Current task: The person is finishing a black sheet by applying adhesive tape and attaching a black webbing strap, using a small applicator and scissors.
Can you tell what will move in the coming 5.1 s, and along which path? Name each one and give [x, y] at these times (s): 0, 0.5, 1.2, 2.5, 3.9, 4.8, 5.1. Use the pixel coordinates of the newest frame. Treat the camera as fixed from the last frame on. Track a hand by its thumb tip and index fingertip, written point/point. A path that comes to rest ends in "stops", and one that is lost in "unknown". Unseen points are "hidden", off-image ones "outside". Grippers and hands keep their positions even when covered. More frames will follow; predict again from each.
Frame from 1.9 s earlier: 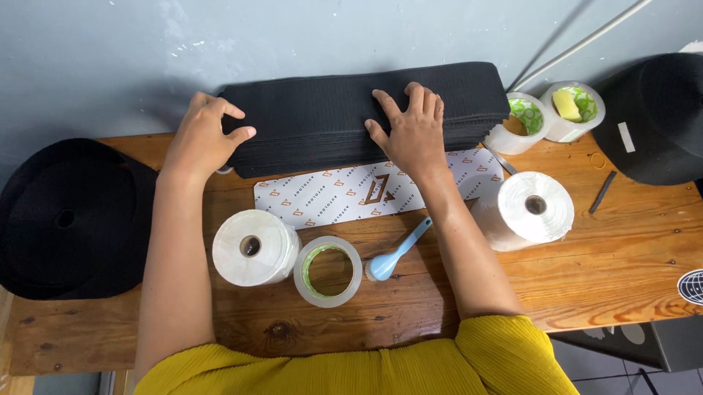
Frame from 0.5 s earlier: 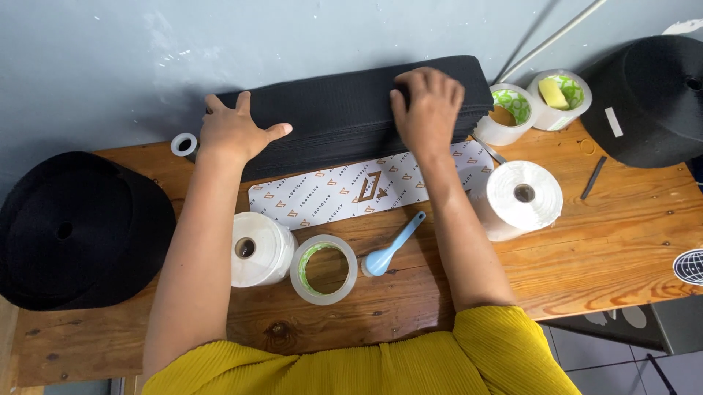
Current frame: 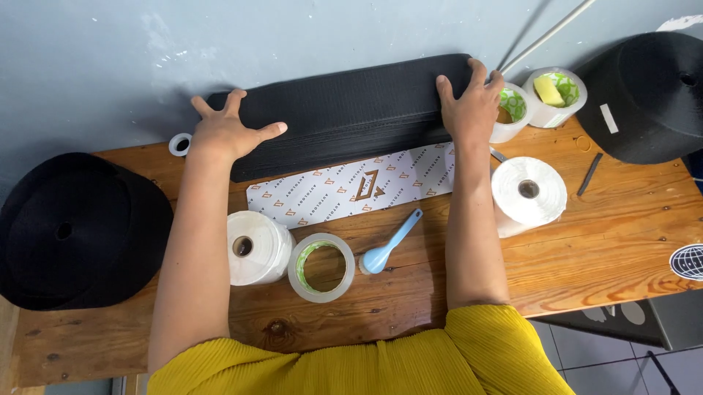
white plastic film roll: [257, 248] [257, 248] [257, 248] [257, 248] [166, 102] [206, 93] [206, 93]
left hand: [284, 125]/[239, 94] [273, 124]/[228, 91] [265, 122]/[223, 90] [255, 135]/[229, 77] [207, 121]/[79, 97] [261, 129]/[147, 109] [284, 181]/[250, 147]
right hand: [441, 79]/[472, 61] [438, 80]/[468, 59] [435, 82]/[464, 61] [345, 139]/[330, 113] [340, 141]/[329, 111] [343, 144]/[329, 113] [349, 143]/[331, 113]

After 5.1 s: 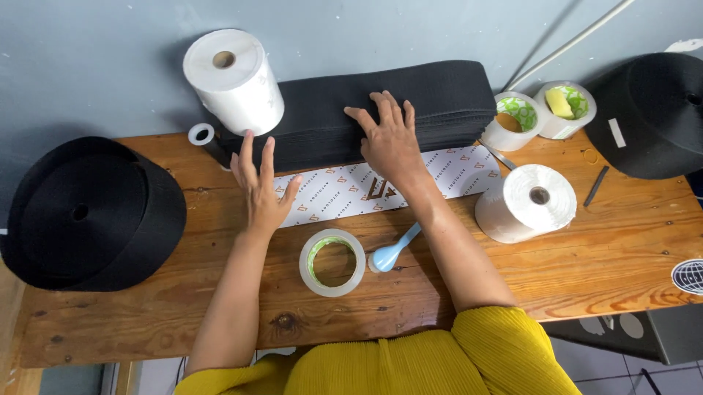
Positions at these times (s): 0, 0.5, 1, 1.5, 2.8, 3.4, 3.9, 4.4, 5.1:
white plastic film roll: [527, 203] [527, 203] [527, 203] [533, 181] [471, 63] stops
clear tape roll with green core: [332, 262] [332, 262] [332, 262] [332, 262] [332, 262] [343, 262] [334, 176] [362, 85] [361, 90]
light blue applicator: [397, 247] [397, 247] [397, 247] [397, 247] [397, 247] [399, 239] [398, 226] stops
left hand: [302, 175]/[272, 139] [309, 178]/[303, 147] [386, 153]/[391, 117] [379, 158]/[393, 117] [373, 155]/[392, 113] [360, 307]/[351, 245] [357, 214]/[325, 175] [390, 102]/[355, 55] [192, 171]/[145, 150]
right hand: [366, 141]/[351, 111] [384, 156]/[363, 121] [501, 214]/[549, 186] [524, 190]/[571, 165] [405, 222]/[382, 210] [410, 233]/[406, 222] [408, 234]/[404, 221] [403, 234]/[401, 216] [402, 235]/[404, 221]

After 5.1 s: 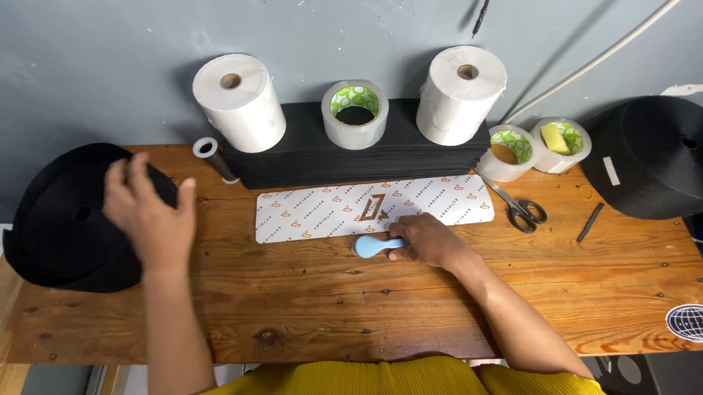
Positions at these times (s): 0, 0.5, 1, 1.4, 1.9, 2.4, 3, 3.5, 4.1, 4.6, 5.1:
light blue applicator: [384, 245] [383, 247] [428, 237] [496, 207] [488, 215] [484, 207] [481, 208] [506, 218] stops
black webbing strap roll: [88, 217] [90, 224] [111, 230] [159, 229] [179, 227] [184, 230] [181, 239] [172, 245] [166, 251] [147, 243] [125, 244]
left hand: [189, 180]/[145, 158] [159, 213]/[101, 197] [189, 219]/[132, 202] [240, 225]/[192, 197] [160, 222]/[129, 186] [130, 212]/[121, 206] [145, 246]/[120, 240] [228, 256]/[218, 215] [226, 251]/[213, 214] [173, 268]/[176, 230] [176, 272]/[168, 219]
right hand: [390, 257]/[393, 243] [391, 260]/[396, 247] [441, 244]/[434, 232] [501, 213]/[500, 207] [480, 199]/[480, 188] [464, 204]/[462, 197] [459, 206]/[459, 197] [377, 242]/[362, 235] [304, 360]/[278, 319] [374, 264]/[361, 252] [412, 283]/[368, 273]

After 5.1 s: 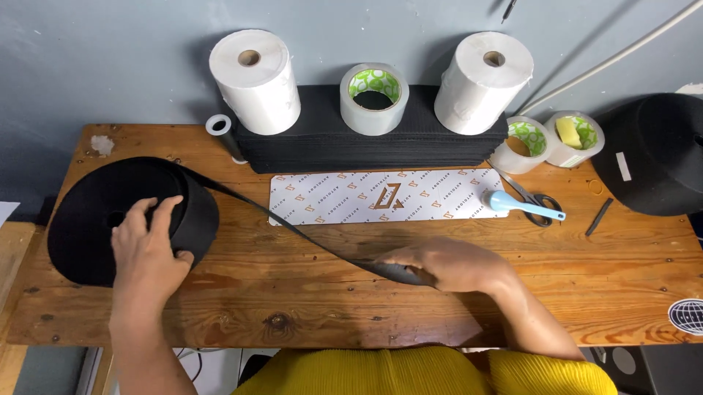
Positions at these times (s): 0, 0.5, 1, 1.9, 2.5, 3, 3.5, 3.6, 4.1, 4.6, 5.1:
black webbing strap roll: [132, 222] [116, 224] stops
white patterned template card: [388, 196] [388, 196] [386, 194] [370, 207] [368, 180] [347, 171] [343, 180] [344, 179] [351, 170] [349, 171] [355, 175]
left hand: [183, 253]/[176, 198] [332, 255]/[331, 231] [351, 227]/[345, 222] [349, 207]/[340, 209] [365, 185]/[353, 184] [233, 156]/[225, 146] [165, 201]/[173, 160] [184, 176]/[177, 142] [244, 173]/[239, 168] [246, 171]/[239, 166] [288, 184]/[282, 166]
right hand: [425, 269]/[381, 258] [398, 254]/[376, 246] [400, 208]/[406, 180] [391, 216]/[402, 209] [414, 219]/[421, 189] [437, 208]/[435, 195] [440, 197]/[432, 183] [442, 197]/[432, 184] [457, 199]/[456, 190] [463, 193]/[465, 181] [459, 196]/[462, 187]

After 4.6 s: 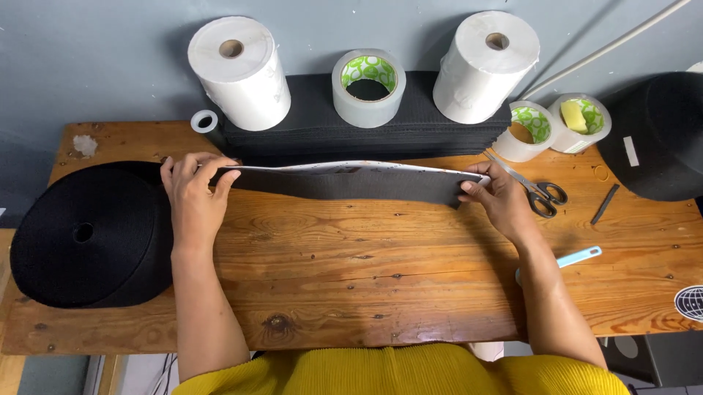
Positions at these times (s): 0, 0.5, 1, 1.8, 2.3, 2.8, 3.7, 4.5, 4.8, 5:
white patterned template card: [347, 166] [354, 170] [364, 168] [362, 172] [361, 163] [363, 180] [353, 176] [345, 154] stops
left hand: [238, 170]/[231, 165] [284, 182]/[276, 165] [292, 181]/[296, 178] [298, 183]/[300, 182] [323, 191]/[323, 182] [328, 180]/[319, 167] [351, 178]/[326, 177] [288, 168]/[276, 157] [261, 163]/[250, 157] [262, 162]/[252, 159]
right hand: [467, 185]/[468, 172] [463, 189]/[465, 178] [467, 189]/[468, 182] [438, 204]/[439, 195] [453, 203]/[428, 192] [431, 221]/[429, 204] [444, 212]/[445, 200] [469, 181]/[469, 173] [466, 179]/[465, 159] [473, 176]/[465, 163]

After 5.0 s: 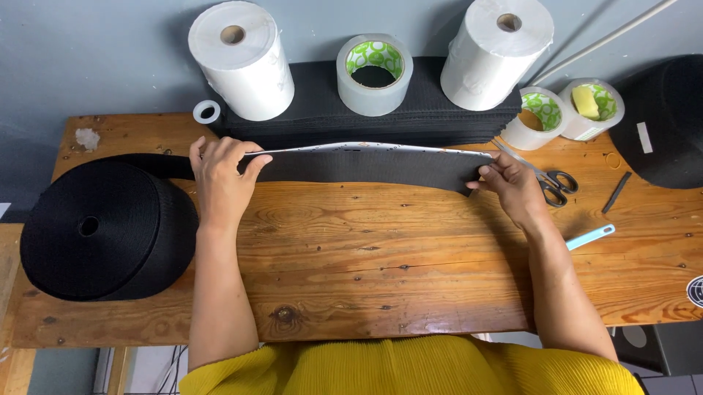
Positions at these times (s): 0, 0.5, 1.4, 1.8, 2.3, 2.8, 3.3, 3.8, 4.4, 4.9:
white patterned template card: [351, 146] [366, 147] [378, 152] [388, 146] [386, 145] [385, 152] stops
left hand: [269, 157]/[258, 153] [267, 159]/[257, 156] [250, 166]/[242, 159] [262, 174]/[256, 168] [256, 170]/[251, 165] stops
right hand: [483, 168]/[474, 156] [501, 159]/[490, 155] [523, 152]/[514, 148] [538, 148]/[531, 145] [533, 150]/[527, 147] [534, 158]/[533, 162] [534, 152]/[534, 160] [533, 151]/[536, 153] [533, 157]/[538, 153] [536, 155]/[540, 160]

